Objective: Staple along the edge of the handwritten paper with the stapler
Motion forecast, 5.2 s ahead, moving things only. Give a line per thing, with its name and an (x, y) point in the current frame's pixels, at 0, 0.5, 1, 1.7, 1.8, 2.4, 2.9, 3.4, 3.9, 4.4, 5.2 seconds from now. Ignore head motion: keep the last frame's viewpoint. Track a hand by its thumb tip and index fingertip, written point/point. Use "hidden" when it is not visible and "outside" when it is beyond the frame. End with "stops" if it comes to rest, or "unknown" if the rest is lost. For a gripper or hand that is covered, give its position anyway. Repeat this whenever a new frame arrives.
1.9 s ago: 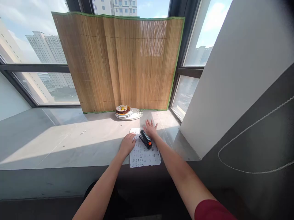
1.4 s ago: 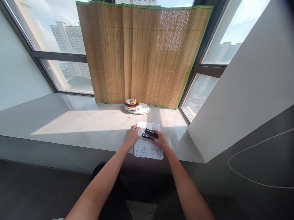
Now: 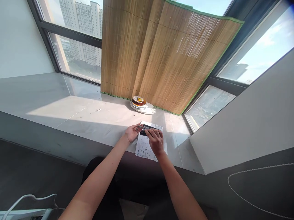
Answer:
black stapler with orange button: (149, 130) (157, 134) (165, 132) (165, 132) (165, 132) (164, 131) (169, 123) (164, 123) stops
short strip of staples: hidden hidden (150, 126) (169, 127) stops
short strip of staples: (133, 116) (133, 116) (133, 116) (137, 115) (137, 115) (140, 115) (147, 115) (153, 120) hidden hidden hidden
left hand: (137, 125)/(139, 123) (142, 124)/(145, 122) (142, 123)/(146, 122) (134, 116)/(136, 115) (132, 117)/(135, 117) (140, 117)/(142, 116) (148, 115)/(148, 114) (153, 120)/(153, 121) (155, 124)/(154, 124) stops
right hand: (151, 134)/(144, 130) (153, 132)/(154, 127) (154, 126)/(152, 126) (172, 126)/(170, 126) (173, 126)/(171, 126) (156, 141)/(158, 133) (166, 125)/(166, 122) (162, 126)/(160, 122) (160, 127)/(158, 122) stops

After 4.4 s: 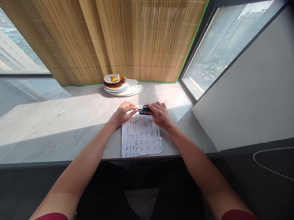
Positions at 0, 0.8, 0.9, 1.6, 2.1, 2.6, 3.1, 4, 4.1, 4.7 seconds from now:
black stapler with orange button: (146, 110) (145, 113) (152, 109) (159, 111) (150, 114) (152, 114) (149, 116) (155, 114) (158, 113) (148, 116)
left hand: (138, 111)/(139, 110) (141, 112)/(138, 111) (141, 113)/(140, 111) (144, 124)/(152, 119) (144, 127)/(153, 121) (145, 128)/(153, 121) (146, 129)/(154, 124) (146, 129)/(154, 124) (145, 129)/(154, 123) (133, 112)/(140, 110)
right hand: (150, 111)/(145, 106) (148, 112)/(143, 108) (155, 108)/(150, 104) (160, 112)/(154, 108) (152, 114)/(145, 110) (153, 114)/(146, 109) (151, 116)/(143, 111) (157, 113)/(149, 109) (159, 112)/(152, 108) (148, 118)/(148, 113)

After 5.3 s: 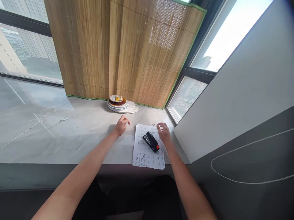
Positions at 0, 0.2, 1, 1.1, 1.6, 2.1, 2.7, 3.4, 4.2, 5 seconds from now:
black stapler with orange button: (151, 142) (151, 142) (151, 142) (151, 142) (151, 142) (151, 142) (119, 137) (117, 139) (107, 133) (115, 141)
handwritten paper: (148, 147) (149, 148) (102, 151) (104, 150) (127, 146) (115, 150) (113, 153) stops
left hand: (124, 125)/(129, 125) (121, 124)/(126, 124) (84, 130)/(82, 128) (84, 130)/(83, 128) (96, 130)/(100, 129) (102, 132)/(106, 134) (102, 132)/(107, 132) (88, 133)/(92, 129) (79, 136)/(85, 130) (114, 120)/(112, 121)
right hand: (156, 126)/(155, 126) (147, 127)/(148, 123) (105, 126)/(110, 118) (108, 125)/(114, 119) (128, 125)/(132, 119) (122, 125)/(123, 120) (121, 142)/(123, 141) (116, 140)/(119, 134) (104, 141)/(97, 140) (114, 143)/(113, 138)

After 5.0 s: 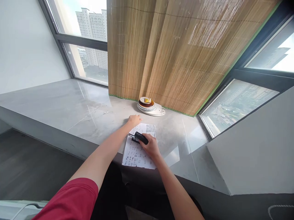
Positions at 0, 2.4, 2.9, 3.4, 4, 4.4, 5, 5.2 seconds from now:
black stapler with orange button: (140, 138) (144, 140) (144, 140) (144, 140) (144, 141) (144, 141) (169, 134) (169, 134)
left hand: (142, 119)/(140, 119) outside outside outside outside unknown
right hand: (141, 140)/(140, 136) (141, 144)/(143, 137) (141, 144)/(144, 137) (141, 143)/(144, 136) (141, 144)/(144, 137) (141, 144)/(144, 137) (168, 133)/(171, 130) (168, 133)/(171, 131)

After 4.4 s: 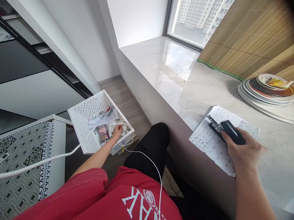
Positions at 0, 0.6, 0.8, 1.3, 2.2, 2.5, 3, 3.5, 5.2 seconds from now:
black stapler with orange button: (228, 133) outside outside outside outside outside (289, 153) (292, 156) hidden
right hand: (225, 133)/(233, 128) outside outside outside outside outside (289, 151)/outside (284, 150)/outside unknown

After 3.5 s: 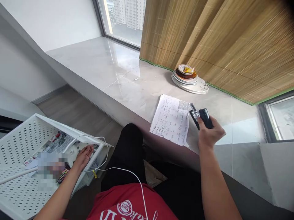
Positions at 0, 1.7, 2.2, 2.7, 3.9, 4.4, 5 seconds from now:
black stapler with orange button: (202, 119) hidden hidden (197, 119) (197, 117) (182, 118) (187, 114)
left hand: (90, 149)/(88, 147) (84, 148)/(81, 146) (81, 150)/(80, 147) (80, 149)/(80, 146) (148, 97)/(150, 101) (155, 90)/(157, 90) (155, 93)/(156, 91)

